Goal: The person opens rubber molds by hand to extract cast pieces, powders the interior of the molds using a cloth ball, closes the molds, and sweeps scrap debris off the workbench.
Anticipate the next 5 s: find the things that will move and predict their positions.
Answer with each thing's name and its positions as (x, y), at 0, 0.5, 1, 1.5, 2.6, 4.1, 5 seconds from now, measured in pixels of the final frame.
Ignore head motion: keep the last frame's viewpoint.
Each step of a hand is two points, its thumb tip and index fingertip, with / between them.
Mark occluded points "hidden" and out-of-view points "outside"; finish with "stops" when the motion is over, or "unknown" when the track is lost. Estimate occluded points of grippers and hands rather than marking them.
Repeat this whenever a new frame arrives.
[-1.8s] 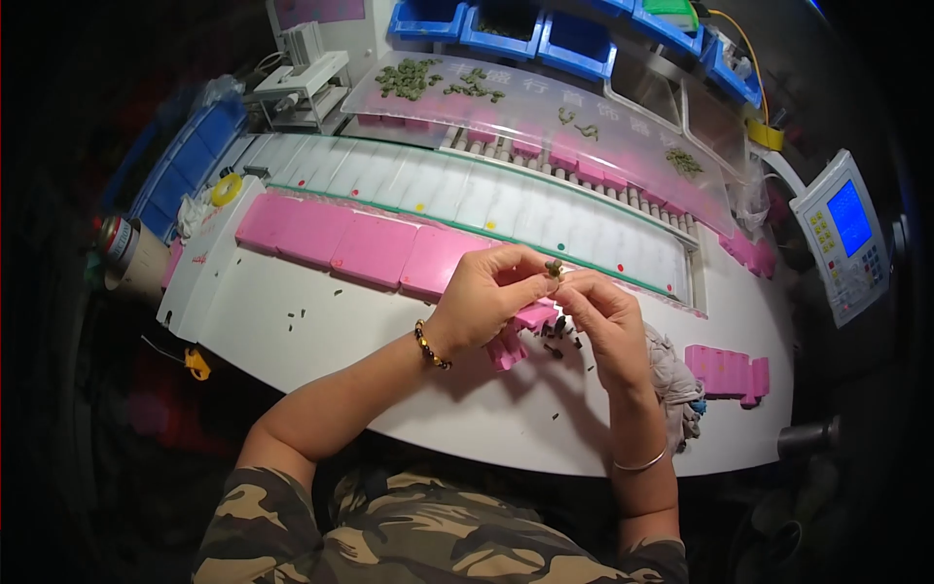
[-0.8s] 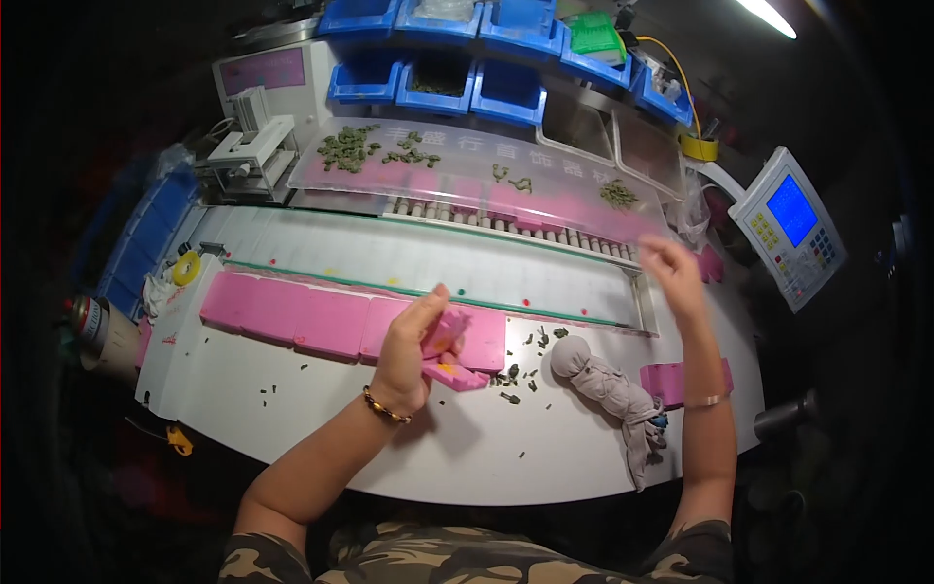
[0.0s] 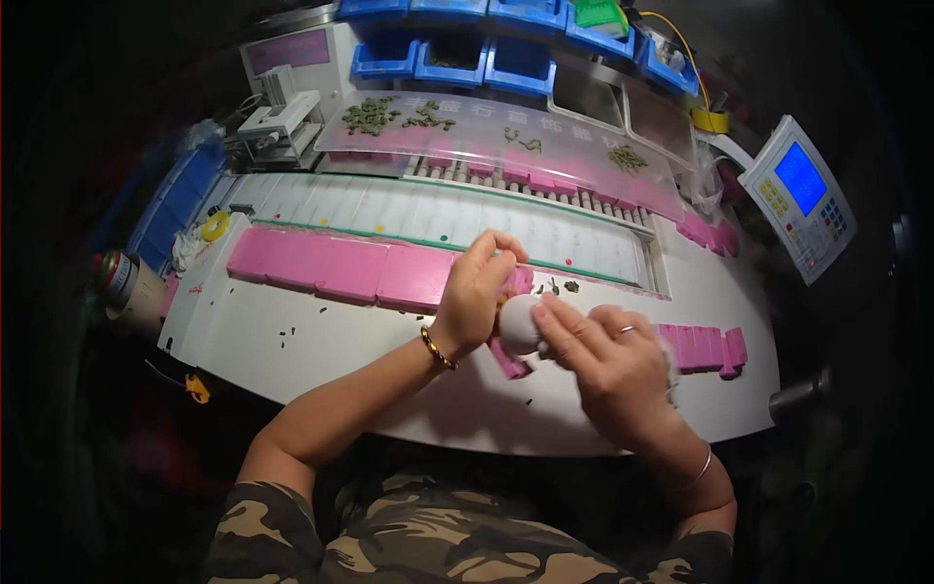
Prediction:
pink rubber mold: (509, 339) (464, 283) (469, 285) (452, 288) (352, 183) (279, 179) (279, 179)
gray cloth powder ball: (584, 339) (601, 345) (696, 354) stops
dark green scrap bits: (558, 291) (558, 291) (558, 291) (558, 291) (558, 291) hidden (533, 335)
left hand: (507, 251)/(522, 254) (474, 228)/(472, 230) (498, 247)/(494, 253) (486, 322)/(494, 281) (369, 196)/(341, 181) (585, 356)/(579, 304) (440, 394)/(445, 355)
right hand: (570, 349)/(549, 314) (580, 352)/(558, 320) (550, 333)/(554, 270) (527, 315)/(540, 286) (624, 319)/(637, 287) (635, 340)/(667, 291) (510, 355)/(528, 281)

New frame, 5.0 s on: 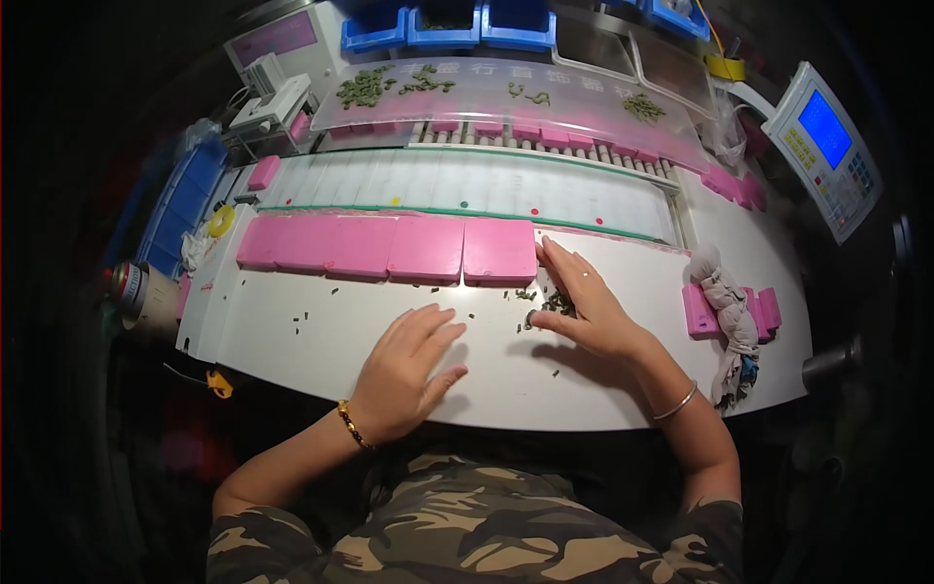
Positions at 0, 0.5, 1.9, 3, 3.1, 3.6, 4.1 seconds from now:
dark green scrap bits: (553, 304) (534, 317) hidden hidden hidden (443, 317) (457, 345)
left hand: (458, 371)/(461, 330) (454, 346)/(435, 286) (429, 333)/(429, 292) (425, 348)/(398, 283) (437, 346)/(411, 280) (453, 342)/(425, 272) (456, 371)/(447, 306)
right hand: (531, 324)/(547, 243) (531, 396)/(546, 298) (487, 375)/(492, 296) (440, 365)/(440, 285) (440, 364)/(439, 282) (443, 367)/(433, 271) (471, 385)/(481, 283)

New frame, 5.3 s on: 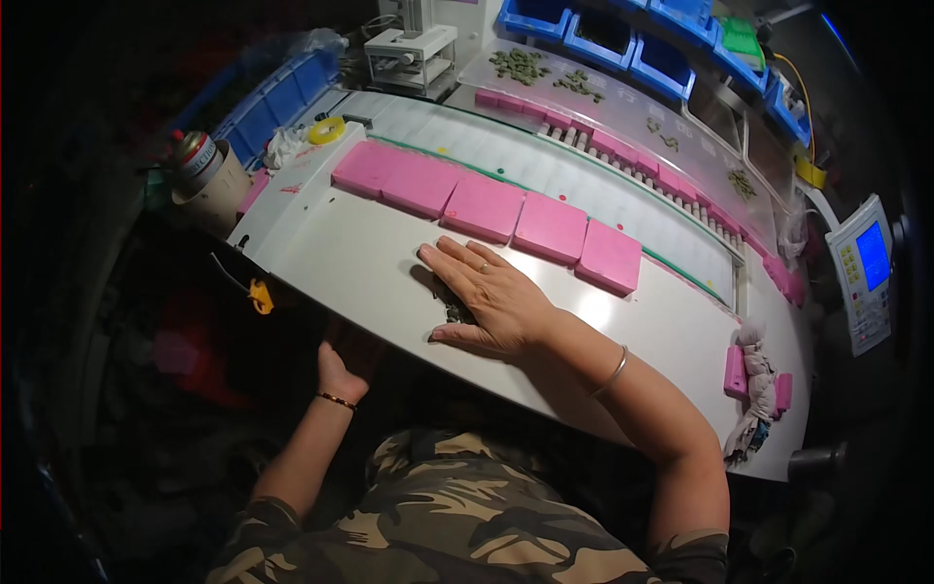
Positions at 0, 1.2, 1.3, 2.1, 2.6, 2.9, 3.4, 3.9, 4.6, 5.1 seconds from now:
gray cloth powder ball: (757, 385) (757, 385) (757, 385) (757, 385) (754, 363) (760, 383) (781, 425) (778, 426) (675, 399) (644, 335)
white workbench drawer: (416, 368) (419, 390) (419, 390) hidden hidden hidden hidden hidden hidden hidden
row of pink rubber molds: (740, 375) (740, 375) (740, 375) (740, 375) (740, 375) (740, 375) (765, 379) (755, 383) (556, 329) (471, 267)
pink rubber mold with markings: (784, 390) (784, 390) (784, 390) (784, 390) (784, 390) (784, 390) (786, 390) (777, 392) (614, 348) (509, 288)
left hand: (333, 318)/(358, 309) (311, 358)/(340, 348) (311, 357)/(341, 347) (332, 323)/(360, 326) (415, 415)/(410, 416) (582, 385)/(587, 369) (744, 401)/(770, 372) (743, 412)/(763, 376) (507, 364)/(550, 317) (456, 255)/(473, 205)
right hand: (436, 339)/(432, 249) (370, 398)/(332, 331) (363, 395)/(331, 329) (602, 345)/(608, 287) (750, 354)/(778, 325) (764, 351)/(775, 343) (791, 390)/(792, 388) (786, 390)/(787, 392) (664, 370)/(664, 358) (624, 339)/(632, 309)

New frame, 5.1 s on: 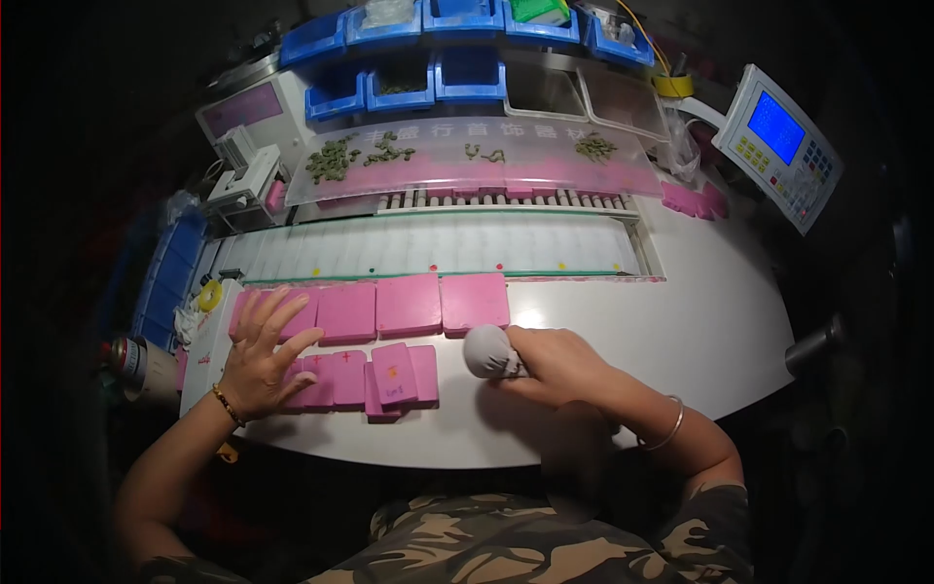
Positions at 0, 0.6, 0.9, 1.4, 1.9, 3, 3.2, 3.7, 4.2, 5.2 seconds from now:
gray cloth powder ball: (528, 365) (623, 370) stops
row of pink rubber molds: (343, 380) (369, 368) stops
uneven batch of pink rubber molds: (693, 200) (693, 200) (693, 200) (693, 200) (682, 193) (690, 219) (691, 239) (690, 307) (670, 329) (619, 329)
left hand: (319, 382)/(315, 336) (523, 318)/(542, 284) (624, 260)/(631, 233) (655, 202)/(644, 179) (657, 199)/(647, 175) (679, 237)/(673, 217) (684, 259)/(678, 239) (673, 341)/(671, 311) (631, 340)/(623, 304) (412, 404)/(391, 331)
right hand: (499, 384)/(502, 349) (678, 297)/(687, 275) (681, 257)/(694, 239) (685, 221)/(702, 219) (699, 196)/(714, 197) (712, 207)/(717, 203) (719, 224)/(724, 217) (728, 285)/(735, 270) (722, 310)/(727, 298) (477, 376)/(467, 344)

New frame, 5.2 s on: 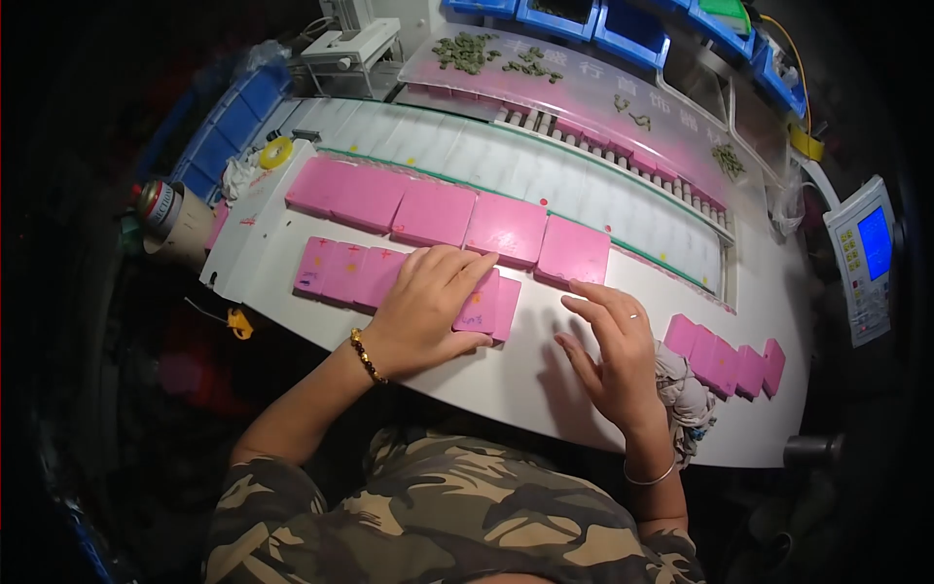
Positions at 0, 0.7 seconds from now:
pink rubber mold with markings: (477, 301) (644, 254)
left hand: (482, 340)/(494, 255) (635, 311)/(651, 202)
right hand: (567, 338)/(574, 301) (621, 278)/(655, 230)

